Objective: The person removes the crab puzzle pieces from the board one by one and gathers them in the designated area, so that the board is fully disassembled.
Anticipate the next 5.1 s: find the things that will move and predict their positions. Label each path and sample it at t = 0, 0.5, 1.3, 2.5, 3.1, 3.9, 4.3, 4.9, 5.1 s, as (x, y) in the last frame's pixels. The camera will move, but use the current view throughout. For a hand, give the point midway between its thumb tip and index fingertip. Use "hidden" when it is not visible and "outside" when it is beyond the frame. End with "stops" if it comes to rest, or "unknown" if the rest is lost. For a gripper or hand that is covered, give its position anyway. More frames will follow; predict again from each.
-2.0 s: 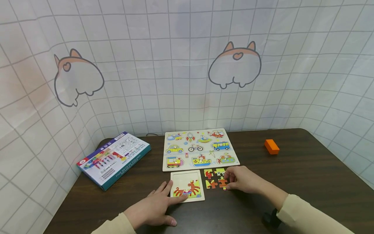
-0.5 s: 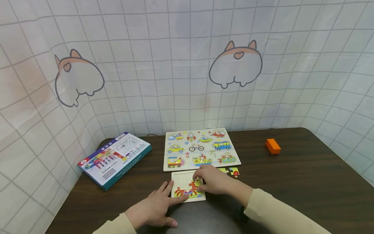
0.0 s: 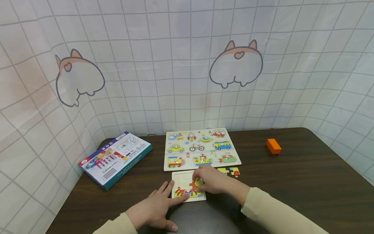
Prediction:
orange and yellow crab jigsaw piece: (196, 185) (195, 184) (207, 177) (239, 185) (238, 184) stops
right hand: (195, 184) (194, 181) (207, 174) (237, 179) (240, 183) (238, 181) (237, 181) (237, 180) (234, 179)

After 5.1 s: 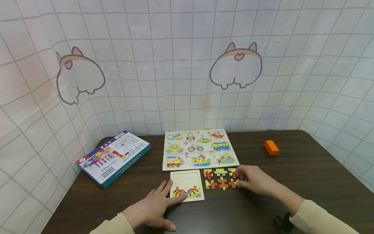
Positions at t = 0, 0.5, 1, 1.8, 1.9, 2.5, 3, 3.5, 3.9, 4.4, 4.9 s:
crab legs corner jigsaw piece: (178, 192) (178, 192) (178, 192) (177, 194) (177, 194) (177, 193) (176, 193) (192, 180) (212, 184) (213, 195) (214, 197)
right hand: (232, 179) (230, 178) (212, 181) (179, 190) (179, 191) (178, 191) (178, 189) (192, 174) (210, 177) (210, 187) (213, 190)

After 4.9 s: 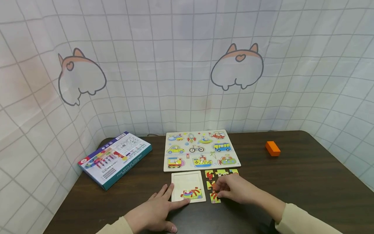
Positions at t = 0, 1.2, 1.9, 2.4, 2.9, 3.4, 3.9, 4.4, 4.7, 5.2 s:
rainbow-striped crab jigsaw piece: (187, 194) (187, 194) (187, 194) (187, 194) (187, 194) (187, 194) (187, 194) (188, 191) (196, 187) (224, 185)
right hand: (214, 192) (215, 196) (215, 197) (213, 188) (194, 185) (187, 192) (186, 191) (189, 190) (196, 186) (222, 184)

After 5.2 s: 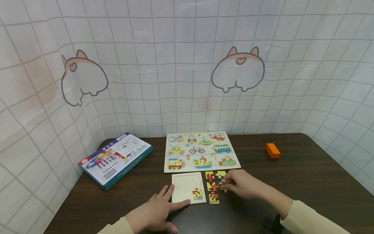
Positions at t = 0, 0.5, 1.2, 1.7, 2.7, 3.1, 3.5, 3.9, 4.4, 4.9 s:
rainbow-striped crab jigsaw piece: (224, 186) (228, 196) (227, 202) stops
right hand: (222, 185) (226, 194) (227, 200) (229, 198) (228, 197) (228, 198) (228, 197) (228, 197) (221, 186) (198, 190)

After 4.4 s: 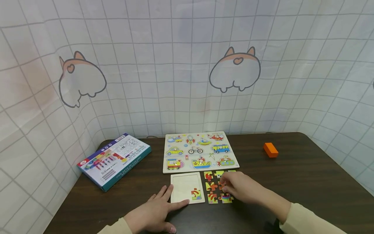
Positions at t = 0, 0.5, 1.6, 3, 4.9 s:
crab legs corner jigsaw piece with blue patch: (196, 194) (196, 194) (196, 194) (242, 194) hidden
right hand: (219, 186) (197, 190) (195, 190) (238, 186) unknown

